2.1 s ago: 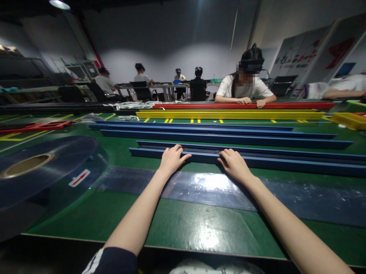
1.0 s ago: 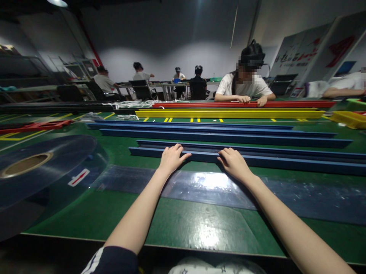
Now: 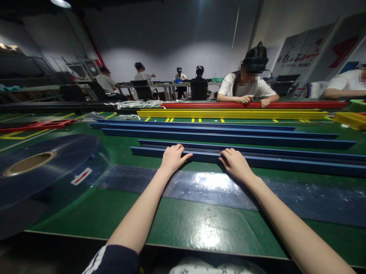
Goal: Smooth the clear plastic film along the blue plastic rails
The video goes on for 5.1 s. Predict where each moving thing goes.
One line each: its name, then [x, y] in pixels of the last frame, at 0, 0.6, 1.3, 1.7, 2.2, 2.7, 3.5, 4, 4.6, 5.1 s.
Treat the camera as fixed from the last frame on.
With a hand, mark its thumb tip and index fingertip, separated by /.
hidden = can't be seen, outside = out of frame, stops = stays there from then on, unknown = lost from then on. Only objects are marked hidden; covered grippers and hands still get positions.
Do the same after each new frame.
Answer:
left hand: [192, 155]/[185, 153] [192, 155]/[185, 153] [192, 155]/[186, 153] [193, 156]/[187, 152] [194, 156]/[186, 153] [194, 156]/[185, 152] [194, 156]/[183, 151] [193, 156]/[182, 150] [191, 155]/[179, 150] [185, 153]/[177, 149]
right hand: [220, 158]/[220, 158] [212, 158]/[215, 156] [208, 155]/[207, 156] [221, 156]/[219, 157] [223, 157]/[223, 158] [210, 158]/[212, 157] stops

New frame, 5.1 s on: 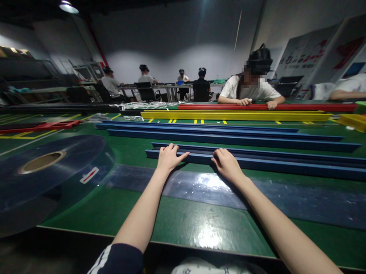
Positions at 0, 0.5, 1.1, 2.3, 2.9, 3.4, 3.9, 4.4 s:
blue plastic channel rail: [252, 160] [251, 160] [249, 162] [256, 162] [259, 161] [258, 162] [249, 161] [243, 160]
left hand: [188, 153]/[180, 150] [179, 153]/[175, 149] [180, 155]/[173, 149] [179, 154]/[172, 149] [179, 154]/[172, 150] [157, 147]/[157, 151] [187, 149]/[186, 144] [238, 154]/[229, 151]
right hand: [213, 158]/[213, 158] [203, 160]/[204, 157] [206, 158]/[204, 159] [215, 155]/[217, 157] [233, 153]/[233, 157] [237, 154]/[237, 157] [249, 153]/[247, 151] [250, 154]/[249, 152]

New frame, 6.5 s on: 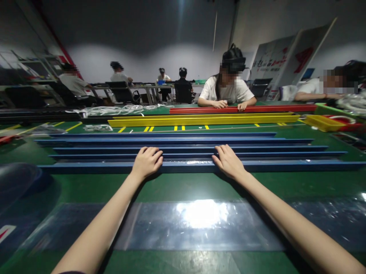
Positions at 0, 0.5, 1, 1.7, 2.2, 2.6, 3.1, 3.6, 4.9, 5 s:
blue plastic channel rail: [192, 164] [194, 157] [196, 149] [196, 143] stops
blue plastic channel rail: [184, 145] [184, 145] [184, 145] [184, 145] [184, 145] [184, 145] [184, 142] [187, 140] [220, 154] [221, 156]
left hand: [161, 157]/[163, 153] [166, 151]/[167, 146] [170, 146]/[171, 141] [171, 143]/[171, 141] [176, 132]/[175, 128] [179, 133]/[177, 129] [182, 132]/[178, 129] [181, 133]/[177, 124] [230, 157]/[218, 137] [235, 160]/[220, 140]
right hand: [213, 156]/[214, 151] [215, 151]/[214, 145] [215, 145]/[215, 143] [213, 142]/[214, 141] [210, 131]/[210, 128] [205, 132]/[207, 128] [203, 131]/[209, 129] [204, 130]/[210, 124] [274, 155]/[278, 136] [278, 157]/[281, 139]

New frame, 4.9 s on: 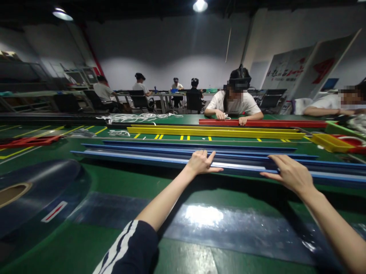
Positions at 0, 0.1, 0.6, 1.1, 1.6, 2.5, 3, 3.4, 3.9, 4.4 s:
blue plastic channel rail: [220, 165] [221, 167] [221, 173] [208, 174] [184, 171] [161, 166] [158, 166] [154, 165] [151, 166] [150, 167]
left hand: [221, 171]/[214, 152] [225, 174]/[216, 154] [229, 181]/[220, 161] [206, 178]/[200, 163] [189, 170]/[185, 163] [185, 163]/[186, 162] [181, 162]/[181, 161] [200, 166]/[199, 161] [200, 173]/[197, 164] [200, 177]/[200, 167]
right hand: [261, 172]/[267, 155] [264, 175]/[270, 158] [270, 181]/[274, 164] [238, 180]/[243, 168] [211, 177]/[219, 167] [225, 178]/[229, 165] [234, 175]/[238, 164] [218, 173]/[223, 162] [213, 172]/[219, 162] [216, 180]/[218, 165]

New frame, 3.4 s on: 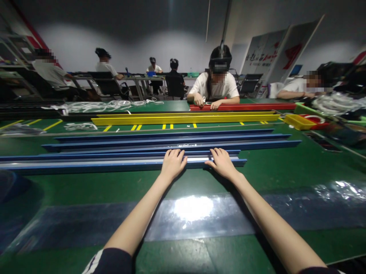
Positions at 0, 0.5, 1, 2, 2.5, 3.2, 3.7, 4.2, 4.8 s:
blue plastic channel rail: [132, 162] [127, 164] [126, 166] stops
clear plastic film strip: [190, 218] [190, 218] [190, 218] [190, 229] [192, 203] [175, 184] [170, 165] [161, 170] [160, 171]
left hand: [186, 157]/[185, 152] [187, 164]/[183, 154] [187, 169]/[186, 157] [186, 164]/[186, 159] [181, 174]/[178, 174] [140, 161]/[139, 162] [134, 152]/[135, 144] [190, 169]/[191, 158] [188, 169]/[188, 159]
right hand: [206, 161]/[210, 150] [201, 161]/[206, 149] [204, 169]/[205, 154] [202, 203]/[206, 198] [208, 176]/[207, 178] [217, 162]/[215, 157] [205, 167]/[205, 154] [205, 167]/[204, 155] [209, 168]/[209, 159]

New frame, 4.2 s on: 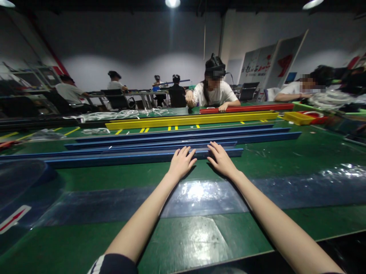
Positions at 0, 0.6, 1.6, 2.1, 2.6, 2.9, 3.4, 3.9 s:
right hand: [209, 157]/[207, 146] [213, 158]/[212, 150] [215, 157]/[212, 151] [213, 159]/[210, 151] [213, 158]/[209, 150] [214, 158]/[212, 150] [217, 154]/[217, 155] [218, 155]/[215, 150]

